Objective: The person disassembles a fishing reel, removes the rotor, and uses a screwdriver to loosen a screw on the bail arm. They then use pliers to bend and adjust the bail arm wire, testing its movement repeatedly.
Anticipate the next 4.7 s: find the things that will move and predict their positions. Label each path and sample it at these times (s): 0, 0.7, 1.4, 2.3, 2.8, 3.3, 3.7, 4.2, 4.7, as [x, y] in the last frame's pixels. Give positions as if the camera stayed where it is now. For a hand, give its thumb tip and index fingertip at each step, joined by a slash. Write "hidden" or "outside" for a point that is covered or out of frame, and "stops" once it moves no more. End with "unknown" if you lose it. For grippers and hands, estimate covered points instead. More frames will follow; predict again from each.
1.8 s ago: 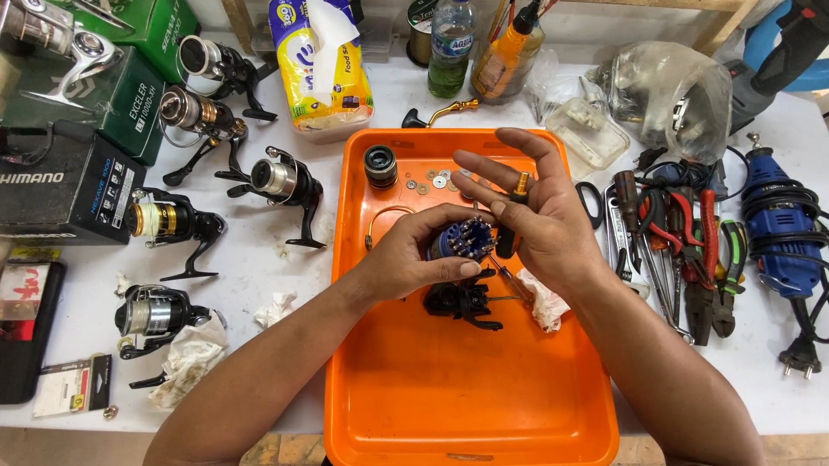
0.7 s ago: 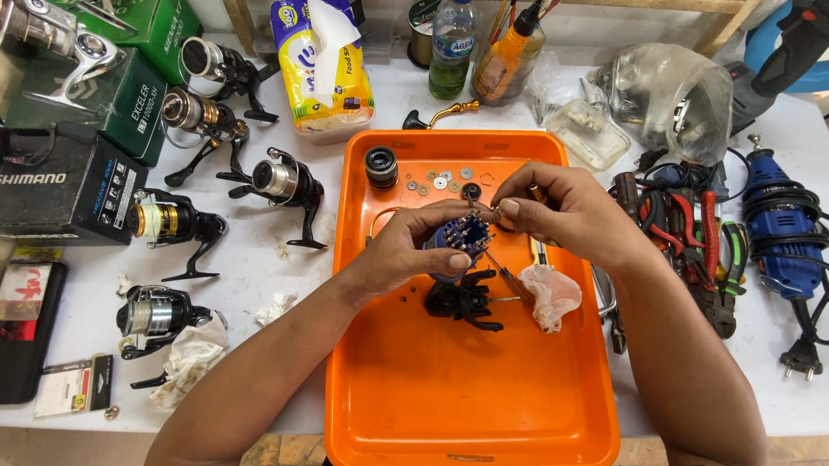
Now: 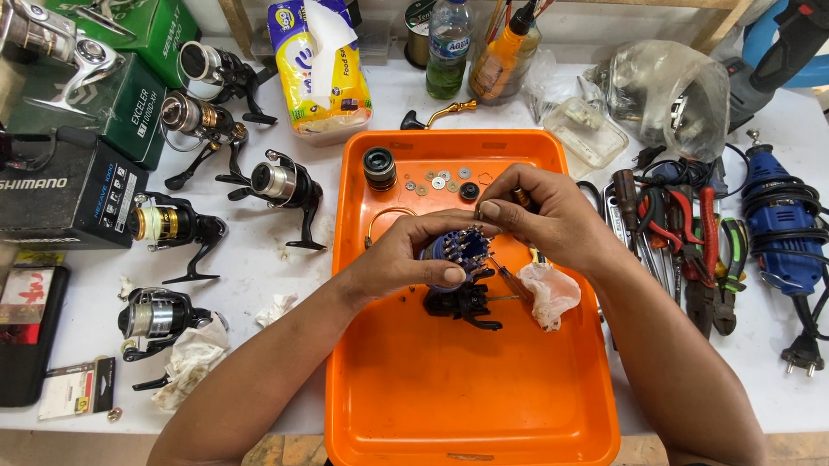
blue screwdriver bit holder: [457, 251] [456, 257] [456, 278] [460, 263] [442, 238] [444, 236] [452, 232] [455, 233] [460, 238]
black and gold screwdriver handle: [528, 203] [540, 221] hidden [542, 220] [557, 218] [527, 236] [514, 240] [512, 232] [526, 234]
left hand: [466, 282]/[488, 230] [456, 280]/[488, 234] [466, 308]/[493, 265] [463, 294]/[490, 242] [431, 251]/[474, 206] [437, 253]/[476, 202] [455, 266]/[472, 196] [453, 264]/[470, 187] [436, 223]/[476, 185]
right hand: [485, 206]/[479, 200] [496, 217]/[469, 203] [486, 258]/[476, 260] [498, 228]/[488, 223] [504, 218]/[499, 207] [477, 247]/[475, 228] [457, 261]/[475, 214] [465, 270]/[467, 214] [480, 261]/[465, 204]

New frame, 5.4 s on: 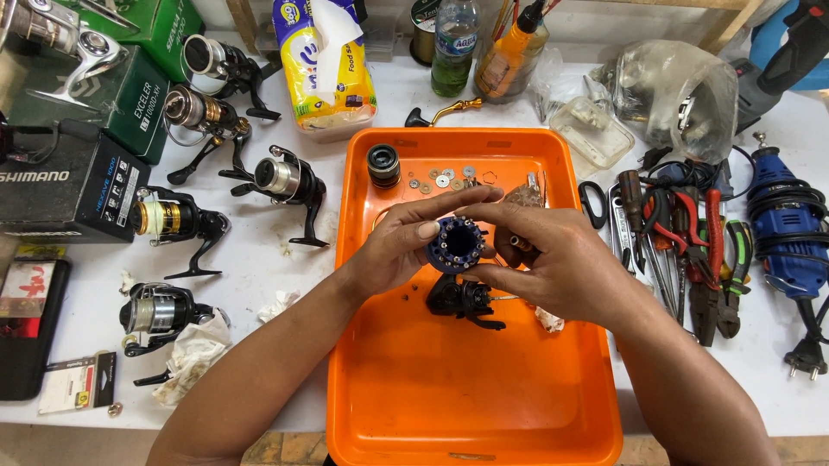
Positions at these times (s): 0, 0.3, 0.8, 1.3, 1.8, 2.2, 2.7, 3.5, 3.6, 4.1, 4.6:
left hand: [437, 222]/[486, 187] [437, 226]/[486, 188] [438, 228]/[485, 189] [442, 242]/[483, 184] [444, 251]/[479, 179] [442, 247]/[482, 182] [437, 238]/[487, 183] [435, 243]/[486, 182] [436, 242]/[488, 184] [438, 242]/[488, 186] [443, 250]/[489, 187]
right hand: [475, 272]/[465, 211] [478, 270]/[464, 210] [477, 272]/[465, 212] [473, 275]/[460, 207] [483, 270]/[457, 209] [478, 270]/[454, 213] stops

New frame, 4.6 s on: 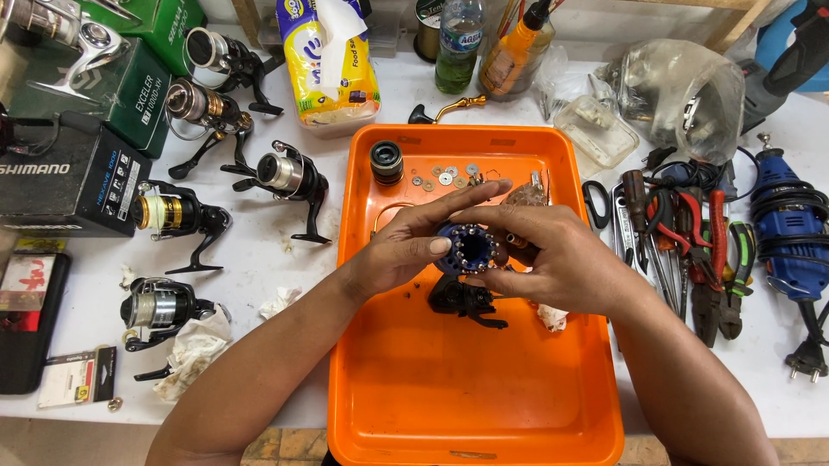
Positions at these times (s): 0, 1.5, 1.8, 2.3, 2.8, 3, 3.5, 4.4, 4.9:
blue screwdriver bit holder: [468, 247] [477, 229] [480, 230] [480, 234] [468, 231] [466, 231] [460, 226] [453, 231] [452, 237]
black and gold screwdriver handle: [519, 243] [535, 228] [538, 222] [532, 224] [524, 235] [527, 234] [546, 253] [576, 227] [571, 228]
bunch of small screwdriver bits: [475, 177] [470, 174] [467, 171] [467, 168] [465, 166] [463, 165] [452, 156] [456, 162] [461, 163]
left hand: [447, 248]/[494, 186] [454, 255]/[492, 179] [460, 254]/[487, 175] [473, 258]/[488, 168] [452, 242]/[480, 165] [454, 245]/[479, 158] [447, 255]/[466, 153] [423, 244]/[472, 158] [421, 257]/[479, 162]
right hand: [474, 275]/[456, 215] [490, 256]/[477, 204] [489, 254]/[487, 207] [480, 257]/[504, 222] [461, 260]/[476, 208] [468, 265]/[475, 201] [482, 237]/[486, 232] [551, 189]/[560, 178] [552, 199]/[541, 179]

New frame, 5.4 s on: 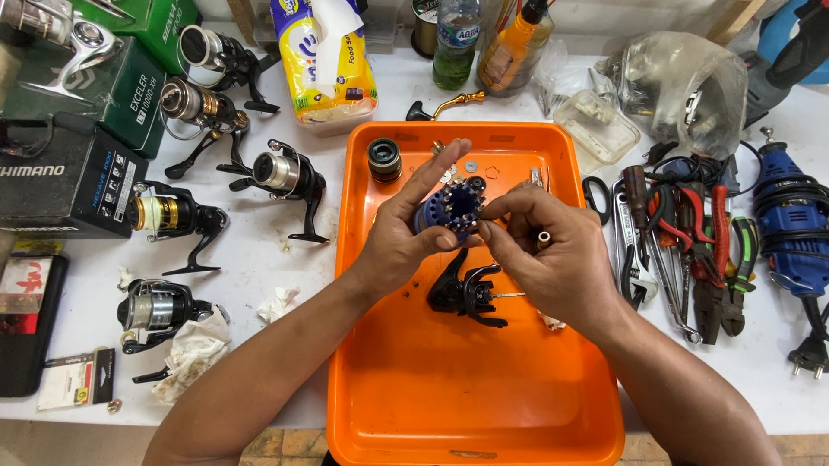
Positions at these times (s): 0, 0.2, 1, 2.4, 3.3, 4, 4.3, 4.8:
blue screwdriver bit holder: [449, 211] [448, 209] [452, 213] [452, 222] [448, 216] [432, 201] [435, 213] [448, 229]
translucent bit holder cap: [522, 192] [522, 192] [522, 192] [522, 192] [522, 192] [517, 210] [514, 204] [506, 216]
black and gold screwdriver handle: [543, 241] [542, 238] [587, 222] [549, 241] [550, 239] [551, 198] [551, 186] [577, 216]
bunch of small screwdriver bits: [437, 148] [433, 147] [435, 151] [447, 158] [430, 150] [422, 143] [429, 151] [441, 171]
small silver screwdriver bit: [477, 223] [475, 220] [514, 228] [475, 234] [480, 233] hidden hidden hidden
left hand: [454, 243]/[457, 146] [460, 236]/[448, 146] [465, 249]/[455, 146] [436, 243]/[463, 150] [476, 249]/[449, 142] [430, 210]/[436, 137] [397, 186]/[446, 145] [443, 195]/[464, 161]
right hand: [488, 227]/[488, 215] [487, 225]/[486, 209] [526, 220]/[523, 213] [480, 229]/[486, 217] [489, 222]/[489, 217] [518, 193]/[539, 165] [516, 196]/[530, 175] [519, 222]/[516, 174]

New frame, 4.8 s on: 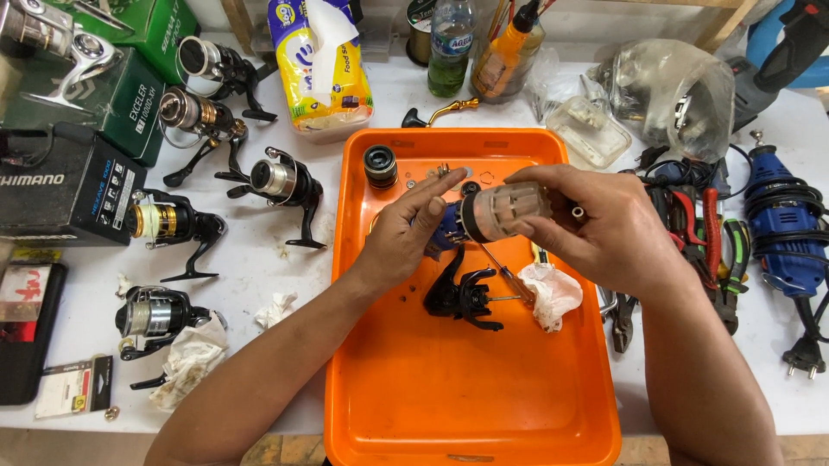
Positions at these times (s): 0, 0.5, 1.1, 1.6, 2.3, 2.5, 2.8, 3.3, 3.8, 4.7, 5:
blue screwdriver bit holder: [448, 228] [445, 233] [445, 230] [448, 232] [443, 237] [445, 240] [436, 238] [431, 208] [394, 79] [435, 95] [435, 95]
translucent bit holder cap: [505, 211] [483, 224] [484, 221] [485, 227] [480, 222] [485, 230] [475, 229] [485, 192] [397, 43] [433, 72] [433, 72]
black and gold screwdriver handle: [575, 214] [548, 227] [545, 229] [545, 229] [539, 235] [538, 227] [534, 235] [557, 200] [539, 204] [509, 211] [558, 303]
bunch of small screwdriver bits: [442, 171] [450, 171] [444, 164] [452, 170] [451, 173] hidden hidden hidden hidden [418, 213] [414, 268]
small silver screwdriver bit: hidden hidden hidden hidden hidden hidden hidden hidden hidden [468, 222] [510, 290]
left hand: [444, 194]/[464, 161] [446, 199]/[469, 166] [454, 210]/[459, 165] [455, 208]/[470, 167] [442, 198]/[474, 176] [450, 206]/[476, 178] [442, 192]/[475, 174] [377, 159]/[406, 134] [339, 155]/[412, 149] [379, 177]/[408, 234] [472, 280]/[424, 320]
right hand: [518, 220]/[515, 173] [495, 240]/[481, 188] [499, 241]/[490, 189] [491, 248]/[506, 216] [486, 257]/[479, 182] [486, 234]/[501, 208] [490, 253]/[482, 198] [484, 217]/[501, 167] [389, 50]/[423, 48] [461, 163]/[434, 172] [515, 264]/[473, 252]

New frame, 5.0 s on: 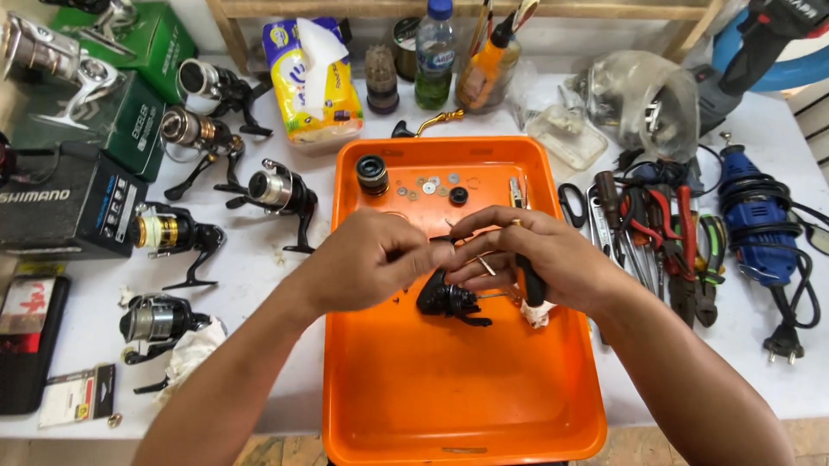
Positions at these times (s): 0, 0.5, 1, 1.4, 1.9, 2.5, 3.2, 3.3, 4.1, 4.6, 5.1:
black and gold screwdriver handle: [531, 278] [559, 276] [549, 284] [561, 266] [547, 252] [534, 261] [515, 267] [518, 273] [553, 237] [546, 230] [548, 226]
black fishing reel body: [447, 298] [447, 298] [447, 298] [447, 298] [447, 298] [447, 298] [447, 298] [447, 298] [476, 284] [477, 291] [471, 296]
bunch of small screwdriver bits: [399, 244] [394, 323] [389, 394] stops
small silver screwdriver bit: [487, 267] [519, 262] [489, 292] [466, 315] hidden hidden [470, 256] [477, 250] [526, 206] [521, 196] [526, 192]
left hand: [445, 248]/[403, 287] [418, 429]/[382, 421] [497, 274]/[500, 257] [463, 317]/[453, 296] [460, 325]/[462, 326] [461, 252]/[464, 245] [467, 256]/[477, 249] [470, 268]/[485, 266] [484, 278]/[461, 273] [470, 298]/[505, 245] [455, 299]/[505, 252]
right hand: [492, 241]/[454, 232] [528, 235]/[497, 230] [518, 249]/[491, 227] [536, 216]/[515, 210] [529, 236]/[514, 216] [516, 270]/[498, 236] [509, 272]/[494, 257] [504, 273]/[487, 266] [531, 253]/[529, 220] [531, 229]/[522, 202] [534, 224]/[523, 201]

